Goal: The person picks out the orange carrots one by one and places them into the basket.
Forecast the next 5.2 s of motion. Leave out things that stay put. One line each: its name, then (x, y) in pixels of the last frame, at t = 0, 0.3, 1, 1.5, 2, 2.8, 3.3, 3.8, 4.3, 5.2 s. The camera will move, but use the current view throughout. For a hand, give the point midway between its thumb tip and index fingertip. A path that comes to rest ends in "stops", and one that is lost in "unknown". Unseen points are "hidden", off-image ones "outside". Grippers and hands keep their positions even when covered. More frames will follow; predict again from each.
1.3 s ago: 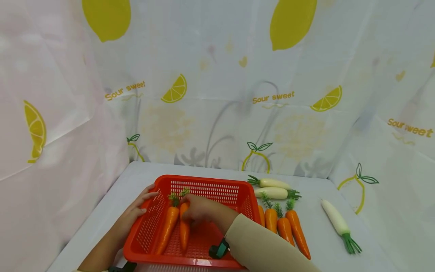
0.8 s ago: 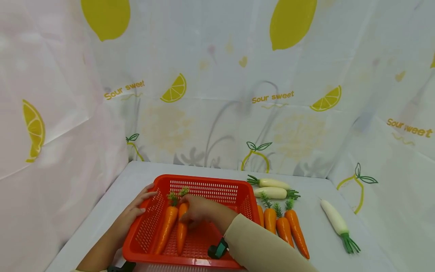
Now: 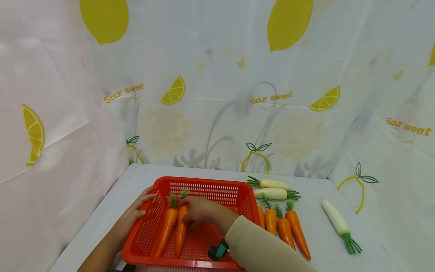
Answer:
right hand: (175, 216) (175, 215) (177, 201) (179, 192) (182, 193) (213, 195) (231, 196) (248, 196) (262, 200) (280, 206)

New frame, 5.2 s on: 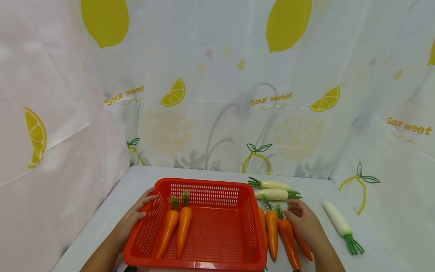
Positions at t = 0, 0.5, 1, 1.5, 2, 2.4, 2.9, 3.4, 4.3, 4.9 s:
orange carrot with green top: (301, 241) (301, 241) (301, 241) (301, 241) (299, 232) (300, 233) (302, 236) (305, 234) (304, 235) (297, 226)
right hand: (281, 206) (289, 211) (293, 217) (292, 220) (290, 219) (290, 220) (293, 221) (296, 219) (293, 217) (290, 210)

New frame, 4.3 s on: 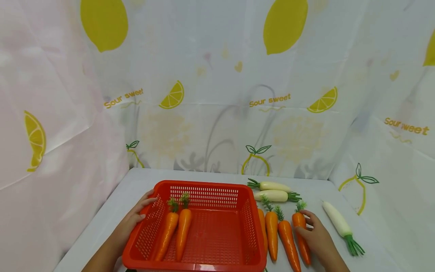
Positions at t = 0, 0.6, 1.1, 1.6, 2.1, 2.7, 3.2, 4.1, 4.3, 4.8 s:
orange carrot with green top: (301, 235) (296, 228) (289, 223) (283, 220) (275, 213) (260, 208) (248, 204) (231, 203) (229, 202) (224, 204)
right hand: (293, 219) (290, 211) (284, 207) (277, 204) (268, 199) (254, 193) (242, 190) (225, 189) (222, 189) (217, 191)

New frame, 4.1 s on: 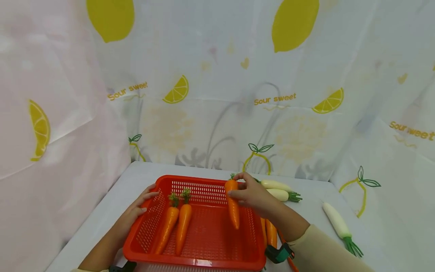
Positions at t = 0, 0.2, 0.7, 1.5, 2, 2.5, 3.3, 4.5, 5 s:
orange carrot with green top: (232, 201) (231, 200) (225, 201) (212, 210) (208, 214) (204, 219) (198, 225) (193, 226) (193, 228)
right hand: (227, 186) (224, 186) (218, 189) (208, 196) (203, 202) (198, 207) (193, 211) (191, 214) (189, 215)

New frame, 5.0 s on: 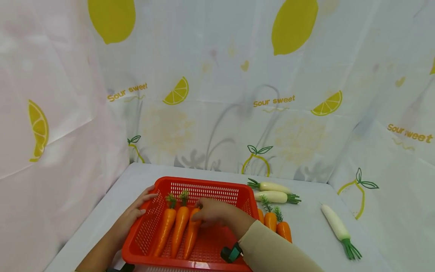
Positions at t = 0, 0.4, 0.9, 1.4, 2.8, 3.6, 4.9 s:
right hand: (188, 216) (191, 210) (194, 213) (203, 211) (245, 204) (267, 207) (281, 220)

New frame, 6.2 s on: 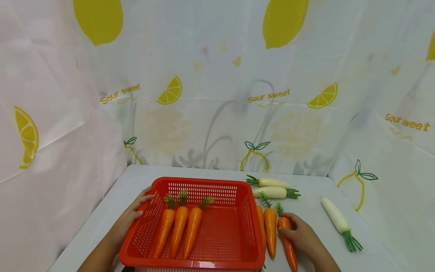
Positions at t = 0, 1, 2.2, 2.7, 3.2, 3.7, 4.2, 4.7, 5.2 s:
orange carrot with green top: (287, 240) (289, 239) (284, 239) (284, 238) (283, 235) (282, 235) (277, 235) (270, 232) (262, 226)
right hand: (275, 222) (277, 220) (275, 219) (275, 218) (273, 215) (273, 214) (268, 213) (262, 210) (254, 203)

